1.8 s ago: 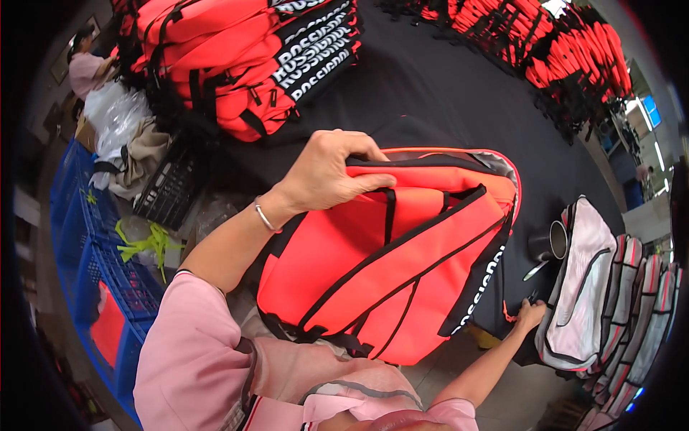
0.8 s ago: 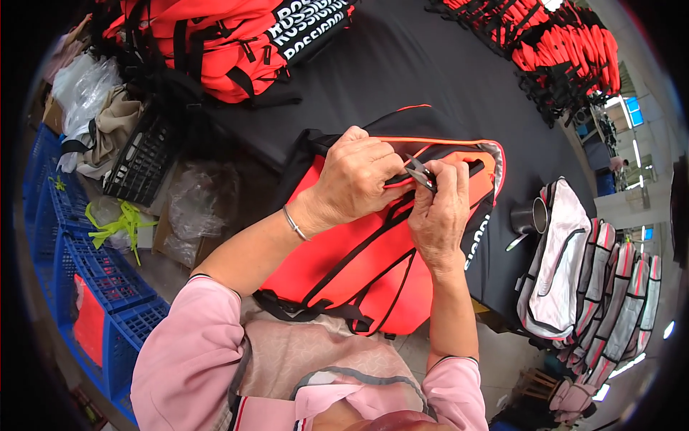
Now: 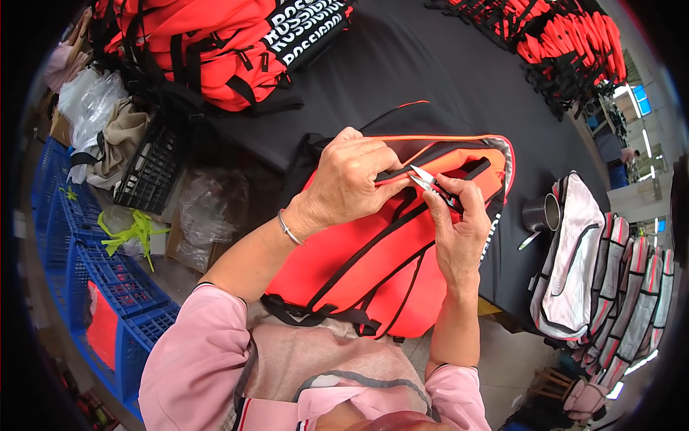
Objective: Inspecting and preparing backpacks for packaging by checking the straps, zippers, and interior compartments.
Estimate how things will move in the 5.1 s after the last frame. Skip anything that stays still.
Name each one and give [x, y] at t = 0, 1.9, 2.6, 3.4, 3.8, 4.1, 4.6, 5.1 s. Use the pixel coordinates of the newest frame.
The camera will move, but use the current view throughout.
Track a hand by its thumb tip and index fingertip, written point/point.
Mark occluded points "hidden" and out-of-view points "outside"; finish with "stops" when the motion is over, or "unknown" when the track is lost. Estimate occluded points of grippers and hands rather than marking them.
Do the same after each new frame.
neon red and black Rossignol backpack: [377, 242] [412, 209] [386, 210] [390, 216] [395, 222] [400, 218] [393, 218] [393, 205]
small black thread snips with orange cord: [436, 187] [521, 261] [518, 235] [492, 174] [491, 167] [490, 163] [462, 165] [493, 147]
left hand: [412, 183]/[388, 177] [458, 58]/[446, 40] [430, 183]/[442, 161] [457, 179]/[456, 173] [430, 157]/[429, 157] [438, 162]/[433, 165] [439, 162]/[434, 162] [453, 245]/[453, 235]
right hand: [425, 195]/[440, 183] [496, 222]/[505, 215] [517, 240]/[516, 242] [473, 176]/[487, 168] [457, 169]/[473, 159] [477, 171]/[492, 155] [462, 170]/[467, 161] [477, 140]/[488, 136]

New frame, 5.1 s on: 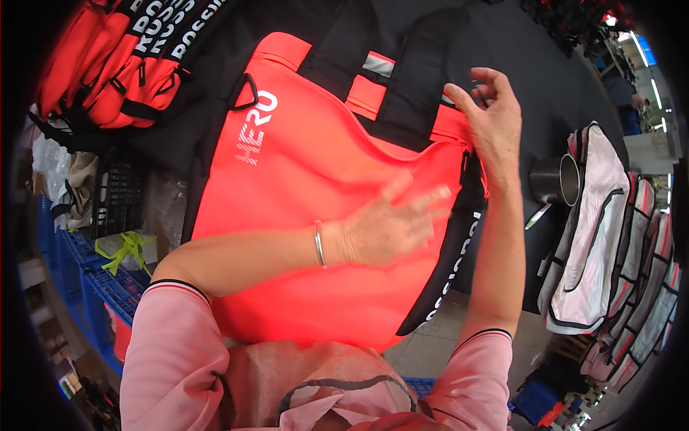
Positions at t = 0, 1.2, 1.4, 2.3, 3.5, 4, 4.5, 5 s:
neon red and black Rossignol backpack: [339, 194] [339, 208] [338, 209] [332, 213] [336, 214] [327, 212] [324, 211] [315, 204]
small black thread snips with orange cord: [480, 95] [450, 122] [450, 126] [415, 141] [417, 142] [384, 82] [397, 95] [390, 107]
left hand: [427, 241]/[426, 229] [385, 132]/[378, 126] [389, 128]/[384, 125] [374, 122]/[374, 111] [363, 115]/[368, 102] [300, 120]/[286, 125] [343, 109]/[327, 101] [287, 90]/[257, 47]
right hand: [457, 86]/[474, 79] [435, 107]/[441, 110] [432, 109]/[443, 111] [411, 146]/[426, 145] [412, 141]/[428, 144] [371, 89]/[392, 75] [385, 92]/[395, 95] [377, 102]/[389, 98]

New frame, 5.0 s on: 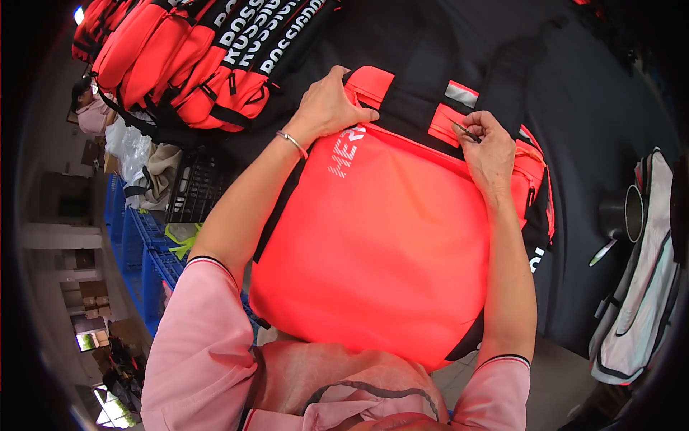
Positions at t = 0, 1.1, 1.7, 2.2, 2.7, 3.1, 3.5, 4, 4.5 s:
neon red and black Rossignol backpack: [393, 221] [384, 221] [396, 216] [404, 214] [395, 262] [376, 282] [406, 238] [405, 233] [403, 227]
small black thread snips with orange cord: [467, 133] [423, 103] [508, 76] [522, 123] [575, 220] [571, 291] [481, 256] [464, 306] [457, 301]
left hand: [372, 111]/[341, 69] [358, 115]/[369, 100] [357, 109]/[359, 93] [433, 63]/[429, 63] [537, 172]/[546, 123] [481, 285]/[500, 246] [425, 291]/[447, 285] [417, 278]/[436, 278] [412, 281]/[430, 279]
right hand: [455, 127]/[466, 123] [417, 114]/[430, 94] [483, 83]/[505, 78] [497, 112]/[522, 84] [572, 209]/[578, 195] [560, 258]/[545, 284] [461, 251]/[449, 250] [455, 307]/[468, 301] [445, 299]/[459, 295]

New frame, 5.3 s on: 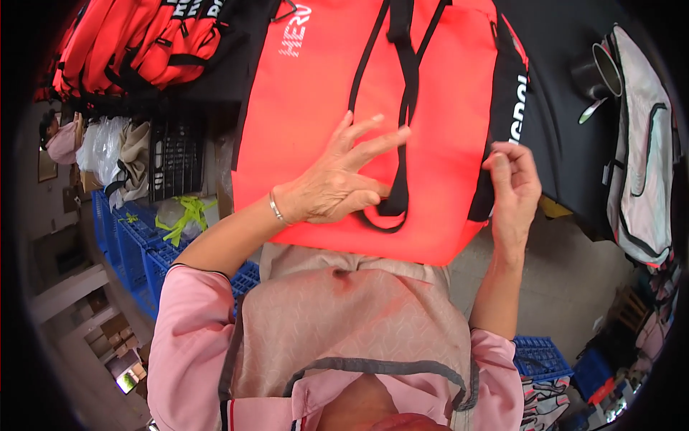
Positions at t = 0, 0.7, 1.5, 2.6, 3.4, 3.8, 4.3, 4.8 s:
neon red and black Rossignol backpack: [371, 113] [368, 128] [366, 129] [372, 133] stops
small black thread snips with orange cord: [504, 164] [482, 195] [436, 161] [424, 209] [420, 209] [416, 208] [433, 207] [426, 206]
left hand: [384, 203]/[387, 188] [371, 183]/[369, 158] [388, 231]/[388, 204] [364, 195]/[371, 189] [369, 190]/[384, 190] [373, 190]/[388, 189] [369, 187]/[387, 185] [370, 186]/[386, 183]
right hand: [490, 155]/[494, 145] [476, 192]/[484, 171] [403, 154]/[410, 161] [417, 217]/[434, 201] [417, 214]/[430, 205] [413, 214]/[426, 205] [422, 213]/[439, 202] [414, 213]/[432, 200]

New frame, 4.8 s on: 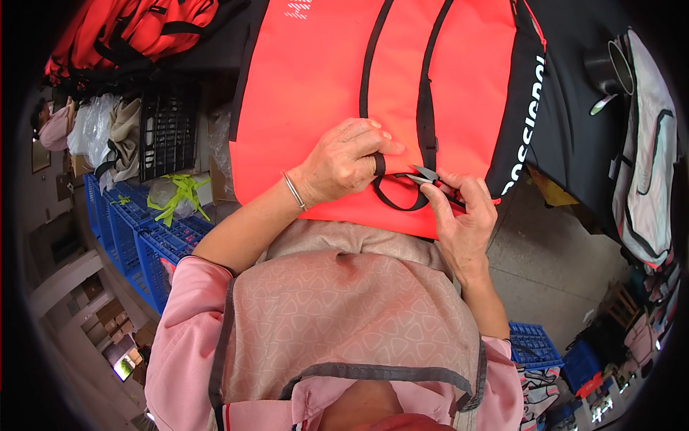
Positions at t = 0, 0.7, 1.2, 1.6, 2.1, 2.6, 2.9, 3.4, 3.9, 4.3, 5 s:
neon red and black Rossignol backpack: [382, 102] [384, 102] [383, 91] [382, 86] [384, 86] [385, 86] [386, 88] [386, 88] [383, 83] [382, 80] [382, 71]
small black thread snips with orange cord: [436, 183] [436, 182] [455, 154] [484, 160] [463, 145] [478, 145] [528, 145] [440, 119] [467, 161] [464, 117] [498, 161]
left hand: [376, 159]/[394, 156] [382, 163]/[393, 162] [407, 176]/[411, 155] [416, 160]/[414, 143] [424, 165]/[409, 150] [426, 167]/[418, 148] [423, 185]/[420, 160] [374, 208]/[372, 188] [418, 120]/[430, 119] [427, 118]/[432, 114] [395, 55]/[399, 26]
right hand: [423, 190]/[442, 177] [423, 187]/[440, 173] [461, 152]/[446, 145] [467, 159]/[480, 152] [451, 146]/[470, 144] [451, 142]/[466, 131] [513, 125]/[517, 128] [450, 122]/[447, 105] [439, 167]/[461, 107] [443, 110]/[470, 71] [471, 180]/[467, 163]

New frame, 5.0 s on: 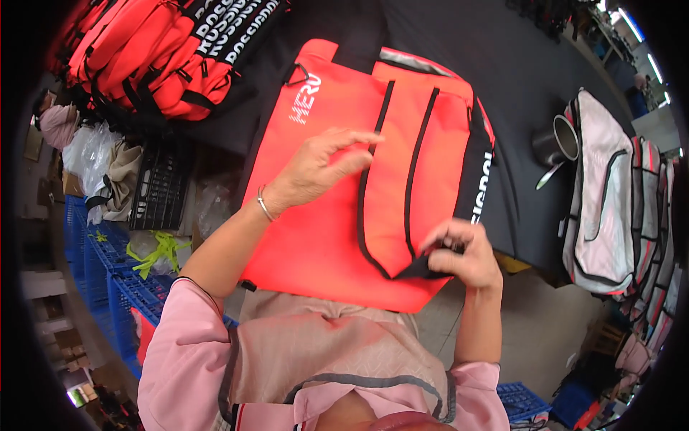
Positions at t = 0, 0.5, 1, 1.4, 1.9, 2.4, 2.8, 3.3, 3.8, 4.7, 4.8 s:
small black thread snips with orange cord: [448, 245] [431, 48] [413, 72] [411, 77] [383, 72] [369, 68] [372, 68] [416, 26] [384, 138] [419, 166] [418, 156]
left hand: [372, 167]/[376, 138] [410, 260]/[429, 220] [352, 85]/[342, 81] [353, 77]/[339, 72] [348, 76]/[345, 79] [350, 73]/[344, 78] [351, 73]/[345, 77] [349, 57]/[349, 55] outside [392, 218]/[392, 197] [383, 205]/[382, 184]
right hand: [427, 261]/[423, 249] [412, 44]/[413, 54] [403, 71]/[409, 78] [399, 75]/[406, 78] [378, 76]/[388, 68] [369, 73]/[378, 63] [370, 72]/[381, 65] [395, 25]/[401, 33] [366, 126]/[377, 105] [397, 164]/[389, 166] [409, 158]/[400, 153]

